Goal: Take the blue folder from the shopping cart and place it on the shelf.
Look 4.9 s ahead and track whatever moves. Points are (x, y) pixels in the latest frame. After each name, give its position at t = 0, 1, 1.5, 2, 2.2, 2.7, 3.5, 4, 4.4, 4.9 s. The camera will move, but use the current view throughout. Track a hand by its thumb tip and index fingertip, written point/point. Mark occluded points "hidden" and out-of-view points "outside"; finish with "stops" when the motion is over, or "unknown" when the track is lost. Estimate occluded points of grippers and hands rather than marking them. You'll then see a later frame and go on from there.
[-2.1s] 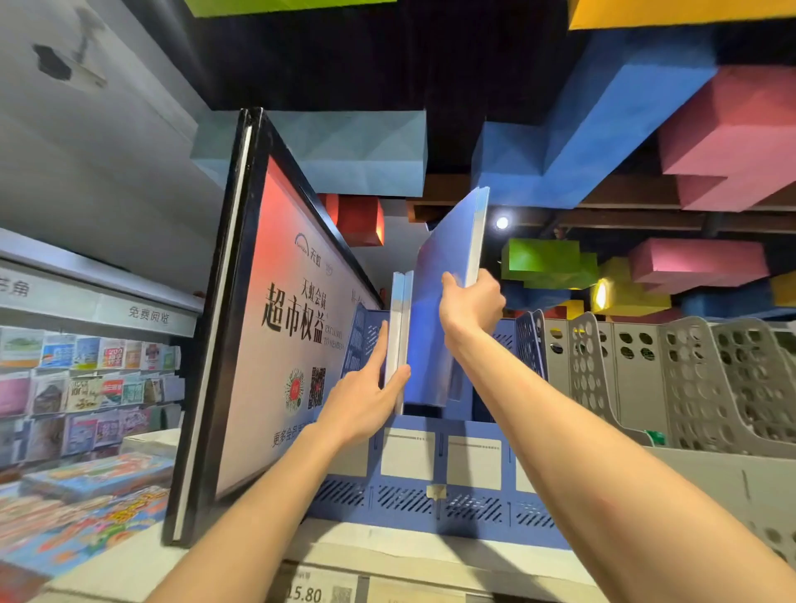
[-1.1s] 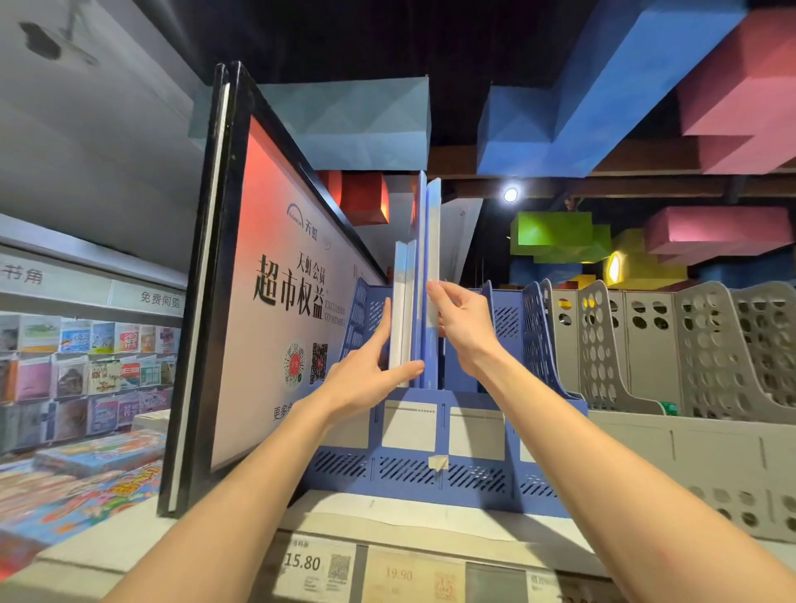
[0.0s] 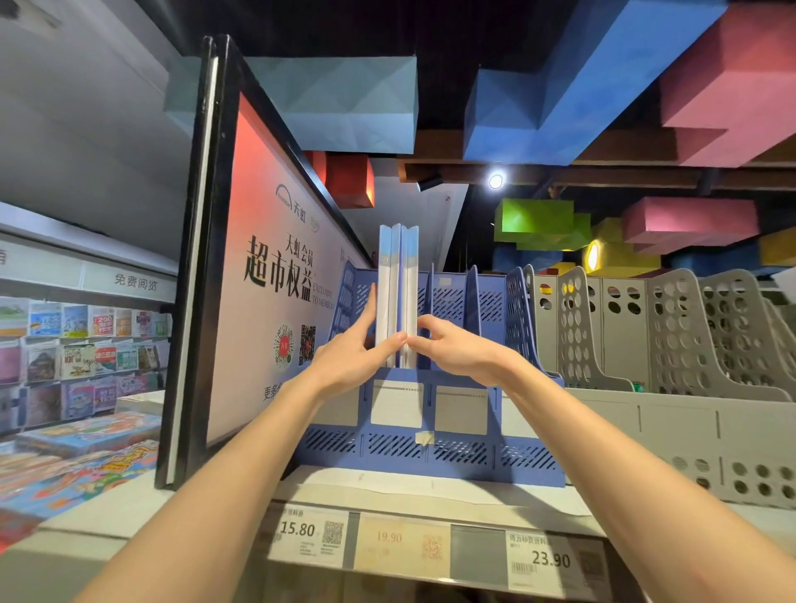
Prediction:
pair of blue folders: (409, 296) (421, 283) stops
left hand: (408, 332)/(381, 283) (398, 320)/(395, 319) outside unknown
right hand: (408, 334)/(412, 319) (466, 333)/(449, 338) outside unknown

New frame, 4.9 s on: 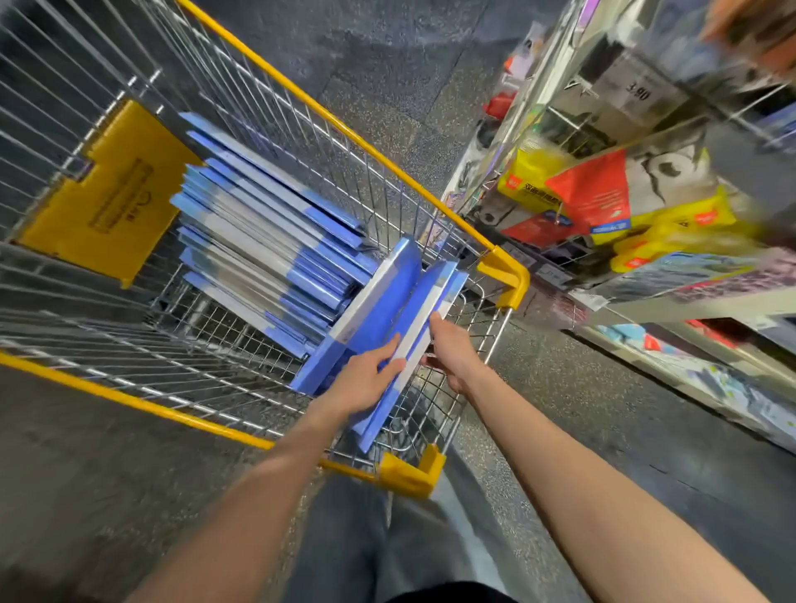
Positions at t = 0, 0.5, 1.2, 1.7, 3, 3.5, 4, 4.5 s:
pair of blue folders: (410, 354) (408, 351) (387, 323) (395, 321) hidden hidden hidden hidden
left hand: (404, 359)/(398, 332) (399, 353)/(397, 331) (348, 331)/(359, 322) (353, 283)/(349, 310) unknown
right hand: (434, 316)/(416, 332) (440, 306)/(419, 327) (402, 284)/(410, 289) (435, 262)/(432, 272) unknown

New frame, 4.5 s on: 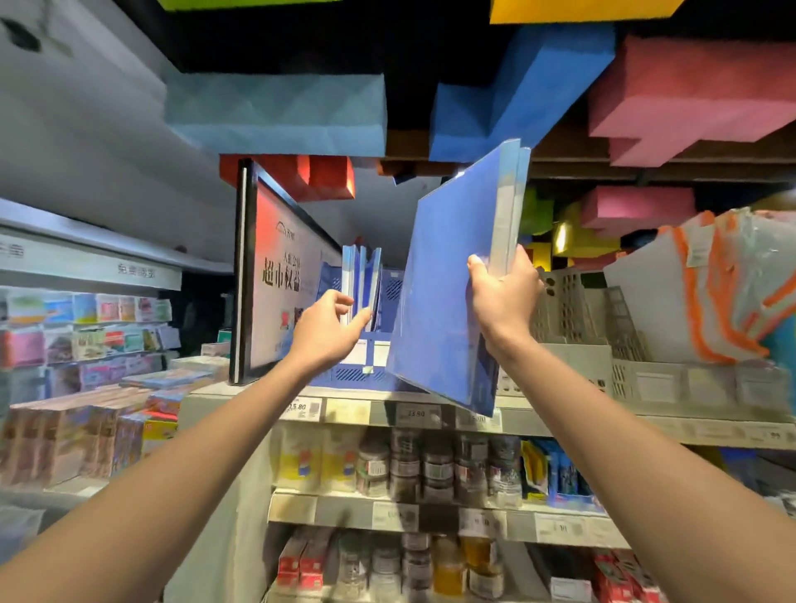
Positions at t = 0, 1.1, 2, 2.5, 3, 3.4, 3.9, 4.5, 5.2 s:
pair of blue folders: (371, 283) (353, 284) (356, 286) (357, 288) (357, 288) (357, 288) (357, 288) (357, 288) hidden
pair of blue folders: (456, 279) (380, 255) (375, 262) (371, 271) (365, 282) (366, 289) (364, 288) (369, 299) hidden
left hand: (370, 306)/(352, 302) (360, 290)/(333, 259) (362, 292)/(344, 266) (361, 300)/(347, 272) (362, 302)/(352, 276) (361, 302)/(353, 276) (359, 303)/(347, 277) (306, 366)/(308, 372) outside
right hand: (478, 253)/(489, 257) (380, 237)/(387, 238) (375, 240)/(373, 259) (365, 257)/(364, 273) (367, 286)/(358, 294) (366, 293)/(361, 302) (370, 299)/(371, 310) (349, 369)/(344, 377) outside

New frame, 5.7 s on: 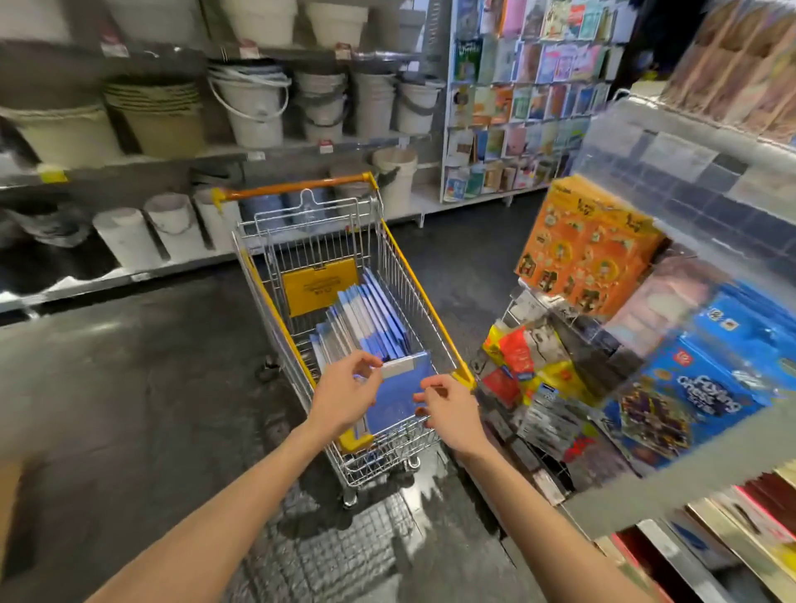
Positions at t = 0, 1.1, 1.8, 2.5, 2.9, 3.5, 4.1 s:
blue plastic folder: (387, 305) (384, 292) (379, 288) (360, 280) (337, 281) (336, 290) (359, 299)
blue plastic folder: (393, 392) (393, 392) (393, 392) (393, 392) (376, 395) (381, 401) (389, 367)
left hand: (380, 367)/(382, 368) (373, 327)/(374, 329) (367, 307)/(366, 312) (347, 266)/(354, 275) (325, 263)/(333, 274) (331, 274)/(333, 297) (360, 293)/(361, 307)
right hand: (430, 390)/(420, 389) (399, 316)/(399, 326) (389, 306)/(390, 318) (403, 315)/(392, 318) (384, 357)/(385, 377) (379, 381)/(381, 386) (384, 345)/(380, 346)

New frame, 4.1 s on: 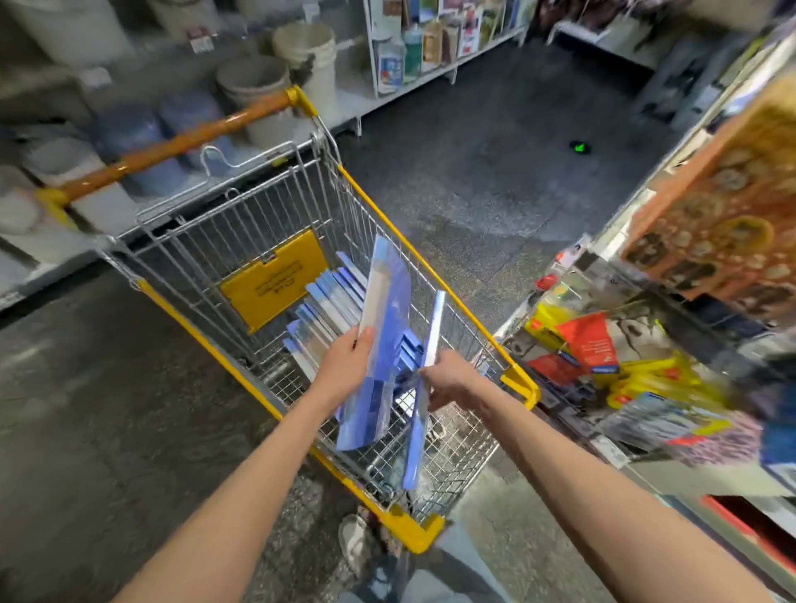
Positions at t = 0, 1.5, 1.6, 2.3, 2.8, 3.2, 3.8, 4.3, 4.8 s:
blue plastic folder: (377, 346) (441, 322) (447, 308) hidden hidden hidden hidden hidden hidden
blue plastic folder: (423, 392) (463, 305) (465, 293) outside hidden hidden hidden hidden hidden
left hand: (371, 327)/(379, 349) (407, 313)/(399, 285) (390, 271)/(365, 258) unknown
right hand: (420, 384)/(415, 387) (461, 275)/(501, 309) (486, 255)/(523, 304) unknown

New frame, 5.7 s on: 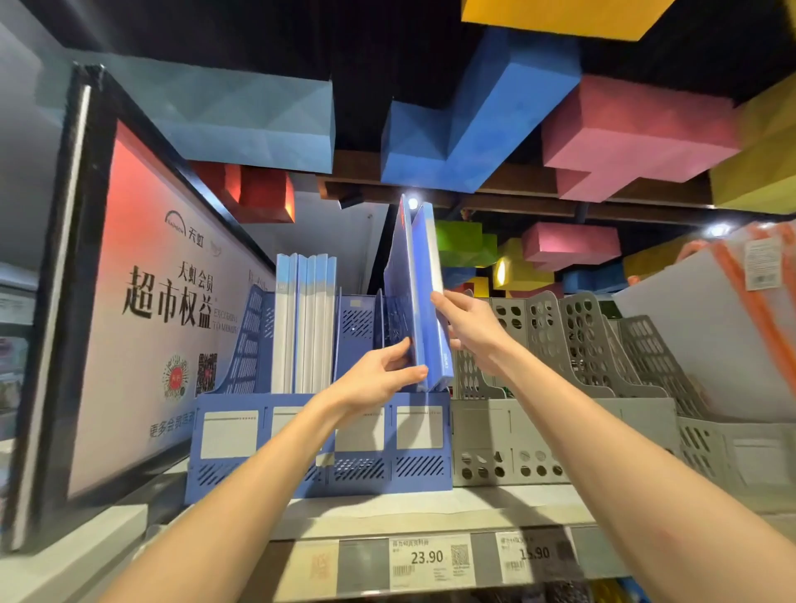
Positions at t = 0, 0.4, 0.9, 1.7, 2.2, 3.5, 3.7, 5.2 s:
blue plastic folder: (404, 298) (413, 300) (419, 305) (422, 310) (415, 322) stops
blue plastic folder: (432, 296) (452, 298) (475, 280) (499, 254) (404, 249) (254, 248) (254, 270) (268, 286)
left hand: (425, 373)/(417, 340) (417, 381)/(411, 336) (440, 378)/(420, 339) (468, 296)/(450, 275) (391, 273)/(400, 266) (252, 260)/(256, 237) (254, 277)/(252, 258) (265, 344)/(254, 300)
right hand: (431, 292)/(434, 294) (467, 287)/(463, 318) (487, 296)/(492, 325) (518, 295)/(515, 323) (425, 315)/(404, 286) (256, 302)/(255, 260) (255, 315)/(255, 278) (276, 342)/(341, 284)

